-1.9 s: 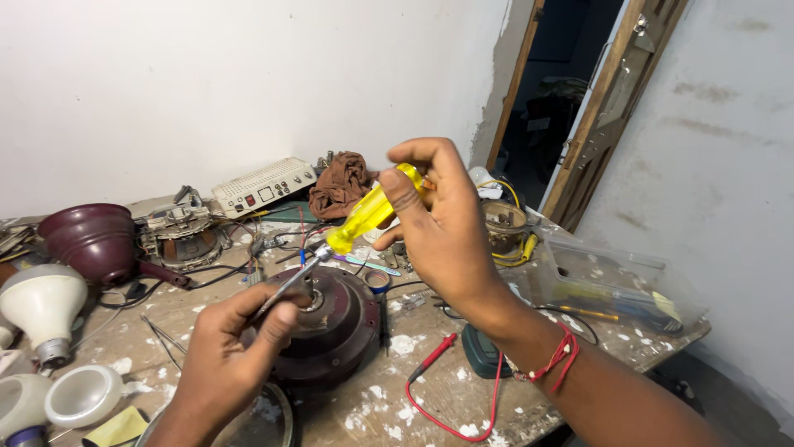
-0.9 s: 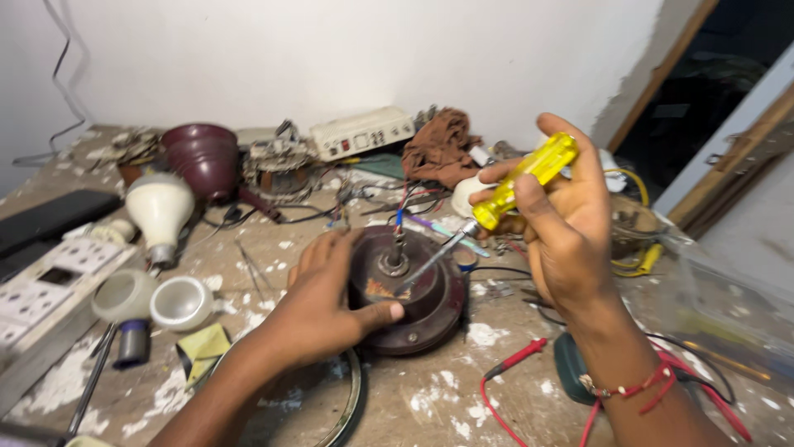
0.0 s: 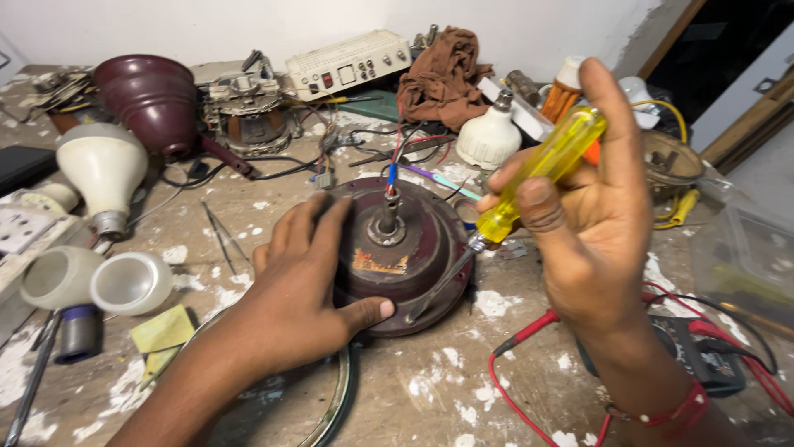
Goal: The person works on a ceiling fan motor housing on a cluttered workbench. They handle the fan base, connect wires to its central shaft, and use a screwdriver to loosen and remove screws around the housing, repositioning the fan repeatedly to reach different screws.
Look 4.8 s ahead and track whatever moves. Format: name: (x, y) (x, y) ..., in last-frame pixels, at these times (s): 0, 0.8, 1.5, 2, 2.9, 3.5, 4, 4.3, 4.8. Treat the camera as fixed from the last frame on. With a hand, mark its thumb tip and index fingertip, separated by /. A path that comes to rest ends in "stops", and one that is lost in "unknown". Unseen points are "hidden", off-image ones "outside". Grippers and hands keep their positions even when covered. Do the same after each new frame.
yellow-handled screwdriver: (499, 222) (499, 225) (474, 223) (452, 239) (465, 268) (489, 264) (481, 257) (511, 244) (520, 259)
right hand: (530, 180)/(596, 80) (540, 208)/(618, 71) (500, 212)/(531, 64) (506, 221)/(481, 125) (582, 258)/(483, 238) (619, 257)/(518, 252) (515, 230)/(531, 214) (514, 196)/(598, 236) (565, 292)/(524, 220)

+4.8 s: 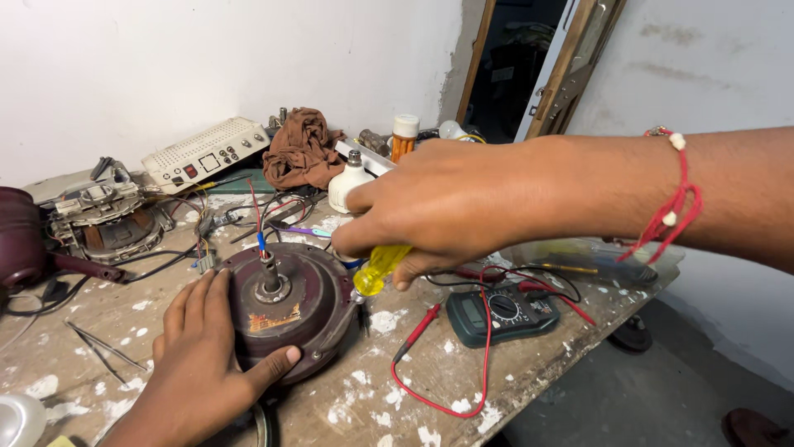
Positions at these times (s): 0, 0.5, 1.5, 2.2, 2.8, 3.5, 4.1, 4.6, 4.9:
yellow-handled screwdriver: (370, 279) (374, 279) (381, 277) (330, 266) (374, 276) (321, 290) (394, 284) (374, 276) (357, 284)
right hand: (406, 293)/(365, 250) (366, 289)/(350, 270) (390, 297)/(376, 238) (365, 308)/(350, 286) (358, 271)/(382, 241) (369, 272)/(337, 253) (386, 271)/(406, 263) (433, 260)/(366, 258) (423, 251)/(355, 262)

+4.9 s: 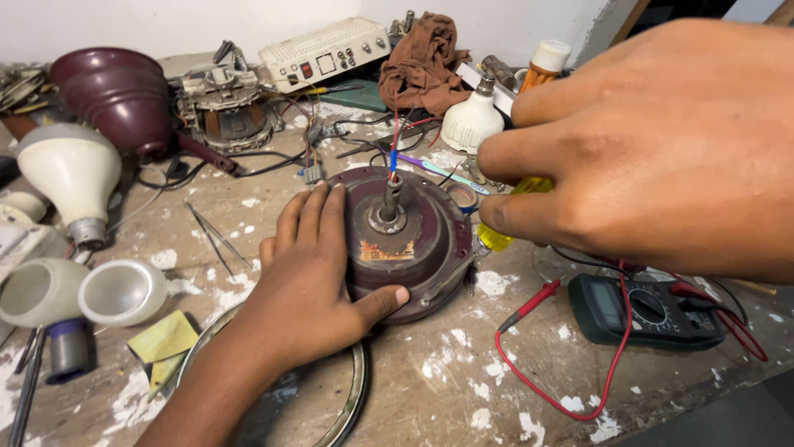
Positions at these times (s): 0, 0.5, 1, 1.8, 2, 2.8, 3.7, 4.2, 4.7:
yellow-handled screwdriver: (494, 236) (499, 245) (506, 255) (541, 251) (527, 225) (520, 221) (509, 233) (510, 239) (500, 229)
right hand: (598, 216)/(496, 209) (543, 259)/(531, 230) (507, 240)/(571, 230) (586, 305)/(525, 261) (570, 290)/(526, 244) (549, 238)/(513, 199) (597, 227)/(514, 197) (600, 233)/(507, 200) (525, 306)/(495, 258)

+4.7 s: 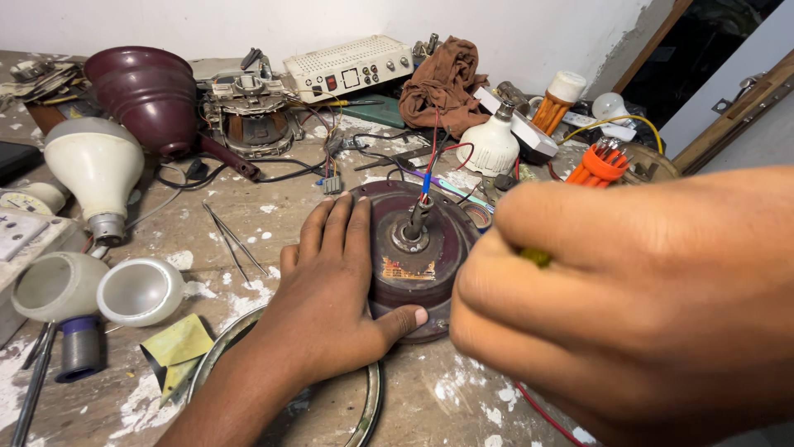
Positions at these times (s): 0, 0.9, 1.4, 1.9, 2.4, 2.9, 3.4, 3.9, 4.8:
yellow-handled screwdriver: (533, 258) (575, 254) (546, 278) (566, 279) (576, 280) (583, 282) (536, 271) (448, 288) (455, 232)
maroon ceiling fan motor housing: (412, 261) (411, 259) (410, 260) (410, 259) (409, 259) (404, 256) (408, 256) (400, 236) (381, 221)
left hand: (417, 319)/(355, 199) (414, 318)/(353, 201) (414, 317)/(354, 195) (415, 313)/(351, 195) (435, 355)/(371, 202) (425, 354)/(369, 200) (418, 344)/(390, 247) (405, 298)/(371, 246) (361, 259)/(351, 224)
right hand: (554, 336)/(530, 287) (610, 285)/(533, 258) (567, 301)/(549, 268) (571, 311)/(553, 258) (598, 307)/(561, 253) (620, 306)/(564, 257) (535, 304)/(534, 269) (459, 290)/(443, 260) (438, 254)/(446, 221)

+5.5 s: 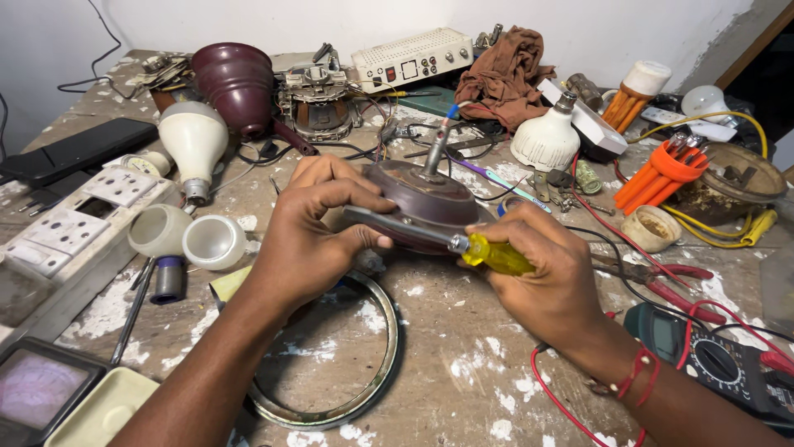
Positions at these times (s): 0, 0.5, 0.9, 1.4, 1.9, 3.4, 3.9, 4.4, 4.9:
yellow-handled screwdriver: (475, 250) (500, 230) (479, 203) (463, 205) (449, 215) (451, 212) (467, 219) (466, 266) (516, 234)
maroon ceiling fan motor housing: (418, 209) (414, 206) (407, 198) (397, 199) (402, 201) (396, 202) (388, 207) (398, 221) (402, 218)
left hand: (391, 243)/(391, 209) (383, 240)/(380, 207) (362, 230)/(359, 194) (342, 227)/(340, 194) (350, 228)/(349, 189) (395, 244)/(386, 212) (348, 259)/(315, 152) (357, 275)/(350, 171) (348, 209)/(335, 176)
right hand: (495, 270)/(478, 235) (473, 266)/(477, 220) (451, 236)/(473, 214) (434, 238)/(460, 212) (438, 236)/(454, 213) (440, 232)/(455, 209) (454, 243)/(472, 219) (467, 283)/(469, 257) (524, 264)/(524, 225)

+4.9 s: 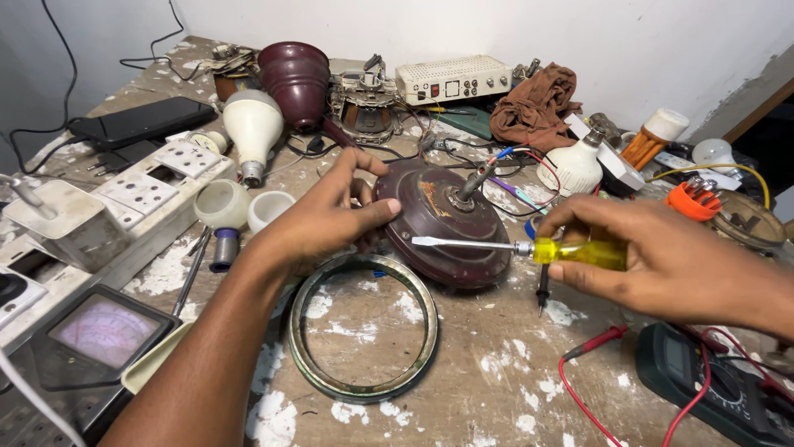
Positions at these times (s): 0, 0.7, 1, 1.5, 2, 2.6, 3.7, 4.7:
yellow-handled screwdriver: (545, 251) (587, 269) (565, 265) (516, 275) (465, 248) (486, 238) (500, 239) (495, 230)
left hand: (394, 209)/(381, 177) (402, 205)/(385, 148) (400, 199)/(384, 147) (401, 201)/(394, 160) (399, 207)/(397, 200) (400, 206)/(398, 204) (405, 204)/(404, 195) (404, 209)/(403, 198)
right hand: (551, 279)/(551, 244) (589, 297)/(587, 241) (579, 292)/(580, 237) (540, 310)/(526, 270) (540, 290)/(521, 264) (496, 260)/(507, 255) (530, 271)/(512, 233) (539, 257)/(526, 211)

